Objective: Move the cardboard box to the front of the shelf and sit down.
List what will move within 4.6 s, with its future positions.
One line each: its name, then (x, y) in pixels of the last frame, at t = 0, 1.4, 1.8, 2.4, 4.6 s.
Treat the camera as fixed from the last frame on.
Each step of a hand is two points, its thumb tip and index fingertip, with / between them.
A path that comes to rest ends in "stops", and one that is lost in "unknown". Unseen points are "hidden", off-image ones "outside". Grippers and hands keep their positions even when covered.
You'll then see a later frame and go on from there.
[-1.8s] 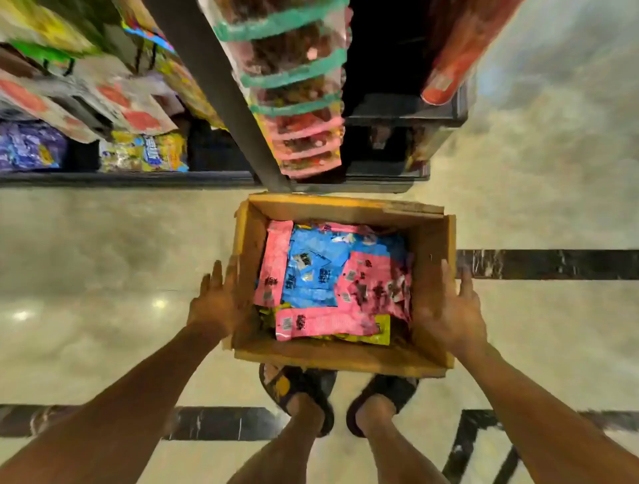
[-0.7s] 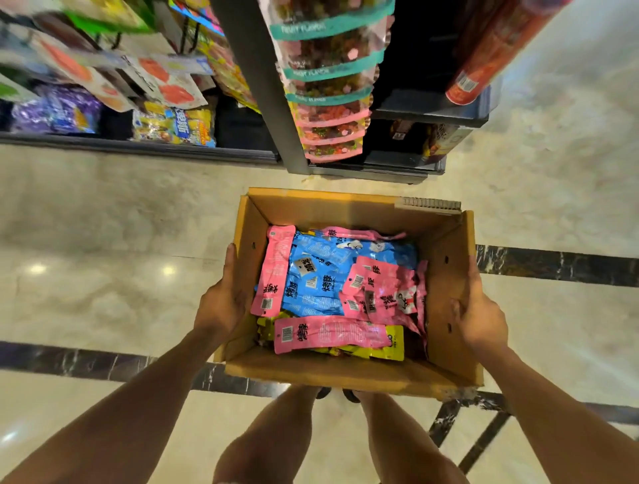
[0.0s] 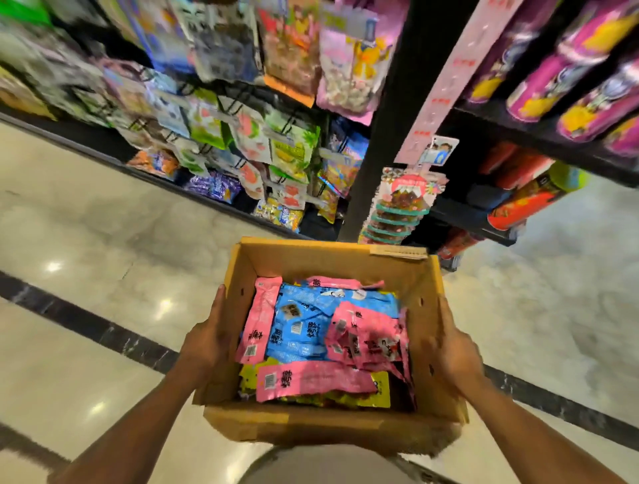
brown cardboard box: (332, 341) outside outside outside outside
left hand: (233, 331)/(216, 286) outside outside outside outside
right hand: (433, 340)/(445, 308) (68, 124)/(9, 89) outside outside outside

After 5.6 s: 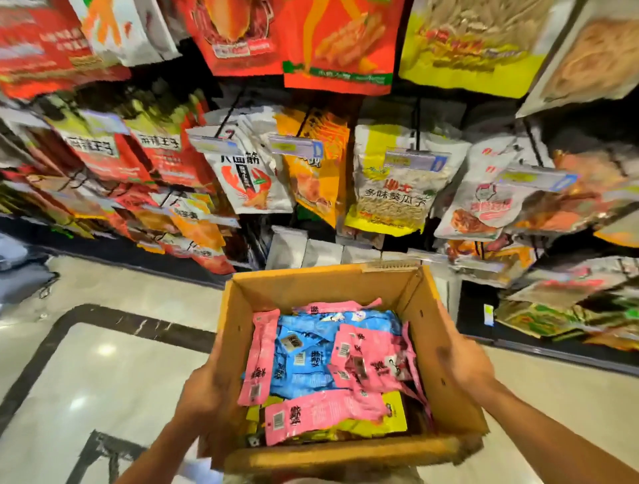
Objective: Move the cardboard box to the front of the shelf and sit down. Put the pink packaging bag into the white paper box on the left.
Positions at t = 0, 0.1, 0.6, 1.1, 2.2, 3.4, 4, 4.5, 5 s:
brown cardboard box: (339, 367) (334, 368) (338, 374) (336, 383) (332, 357) stops
pink snack packet: hidden hidden hidden hidden hidden hidden (349, 353) (358, 346) (319, 327)
left hand: (238, 380)/(226, 331) (236, 361)/(225, 320) (271, 351)/(261, 330) (282, 356)/(276, 337) (284, 346)/(279, 323) (308, 343)/(313, 321) (312, 348)/(317, 330) (328, 344)/(326, 323) (328, 326)/(330, 322)
right hand: (441, 351)/(447, 304) (429, 355)/(439, 311) (396, 371)/(417, 340) (395, 385)/(403, 359) (384, 368)/(395, 344) (347, 347)/(350, 328) (334, 349)/(349, 347) (356, 333)/(363, 341) (331, 298)/(330, 300)

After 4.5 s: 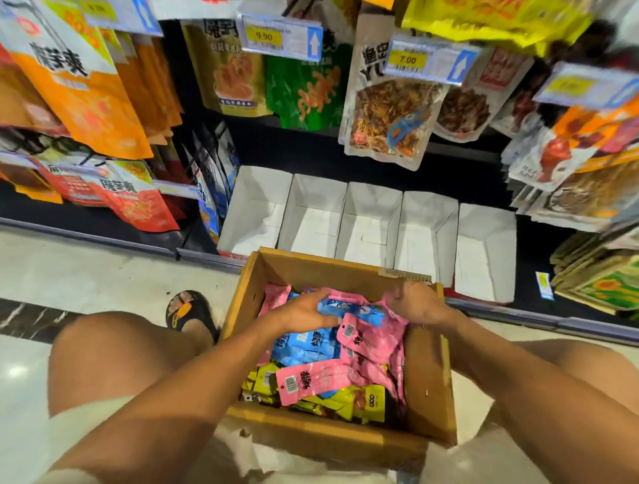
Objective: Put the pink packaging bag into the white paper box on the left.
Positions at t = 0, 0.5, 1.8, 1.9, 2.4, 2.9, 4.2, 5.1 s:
pink snack packet: (392, 321) (333, 278) (297, 237) (298, 238) (308, 240) (313, 238) (301, 243) (279, 225)
pink snack packet: (367, 340) (367, 340) (364, 323) (360, 309) (343, 243) (336, 212) (345, 209) (332, 216)
left hand: (339, 320)/(330, 288) (350, 274)/(353, 267) (312, 228)/(311, 226) (313, 228)/(312, 228) (321, 224)/(323, 218) (332, 219)/(329, 213) (283, 194)/(302, 203) (276, 214)/(282, 204)
right hand: (387, 299)/(401, 310) (357, 218)/(356, 219) (364, 305)/(364, 307) (364, 295)/(360, 295) (365, 203)/(365, 205) (353, 173)/(353, 175) (340, 212)/(338, 197) (336, 213)/(331, 208)

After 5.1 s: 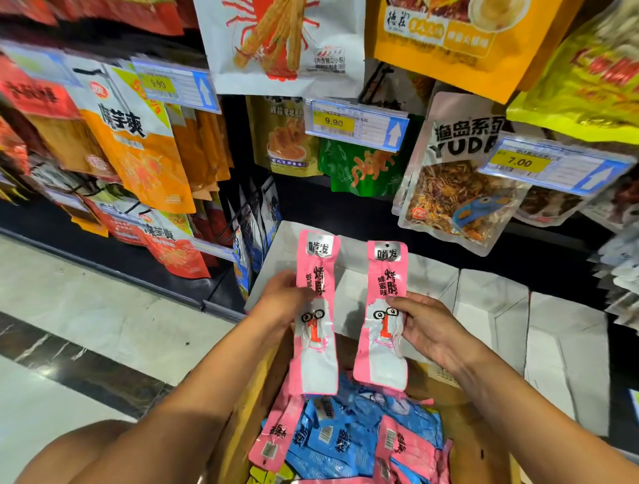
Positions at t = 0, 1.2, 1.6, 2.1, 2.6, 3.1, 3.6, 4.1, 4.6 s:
pink snack packet: (316, 312) (192, 261) (197, 263) (213, 257) (280, 264) (298, 268) (308, 284) stops
pink snack packet: (382, 314) (285, 280) (283, 284) (281, 279) stops
left hand: (315, 298)/(323, 288) (198, 253)/(199, 240) (200, 255)/(202, 244) (217, 256)/(219, 241) (275, 262)/(278, 255) (295, 263)/(295, 255) (307, 298)/(303, 274) (306, 299)/(305, 277) (306, 291)/(305, 272)
right hand: (386, 305)/(380, 297) (275, 287)/(288, 282) (269, 304)/(282, 288) (296, 298)/(295, 286) (358, 323)/(369, 311) (358, 322)/(369, 306) (356, 324)/(367, 307) (357, 325)/(366, 309) (360, 326)/(367, 312)

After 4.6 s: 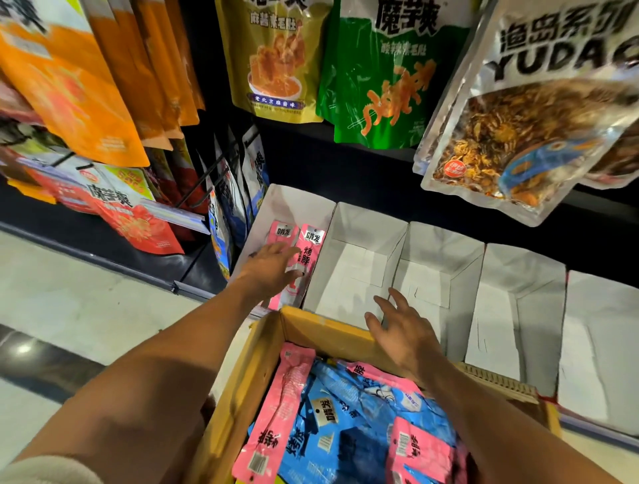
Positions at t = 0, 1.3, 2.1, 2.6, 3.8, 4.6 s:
pink snack packet: hidden outside (384, 463) (322, 408) (351, 362) (335, 321)
pink snack packet: (421, 452) (421, 452) (421, 452) (406, 457) (433, 409) (364, 333)
left hand: (300, 271)/(299, 247) (259, 441)/(262, 379) outside/(380, 478) (329, 422)/(335, 418) (363, 387)/(366, 372) (381, 335)/(370, 316)
right hand: (368, 314)/(375, 296) outside/(337, 477) (363, 464)/(396, 415) (407, 466)/(417, 426) (478, 392)/(479, 333) (405, 341)/(391, 343)

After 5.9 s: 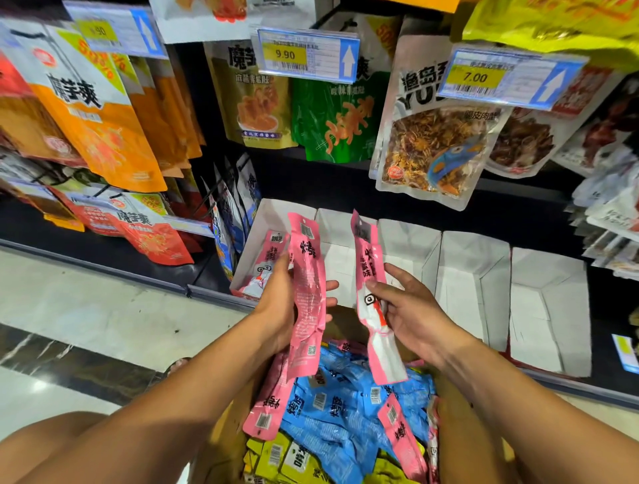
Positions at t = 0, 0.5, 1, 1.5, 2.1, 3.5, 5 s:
pink snack packet: (307, 294) (308, 307) (263, 275) (178, 240) (160, 251) (276, 233) (265, 258)
pink snack packet: (375, 297) (372, 297) (332, 271) (263, 245) (257, 260) hidden hidden
left hand: (289, 249)/(322, 266) (328, 270)/(314, 279) (261, 266)/(266, 254) (172, 230)/(176, 217) (156, 243)/(158, 232) (277, 224)/(276, 217) (296, 278)/(289, 255)
right hand: (366, 286)/(371, 268) (366, 287)/(361, 283) (341, 267)/(338, 262) (281, 248)/(282, 241) (278, 259)/(273, 261) (338, 300)/(348, 277) (336, 302)/(346, 289)

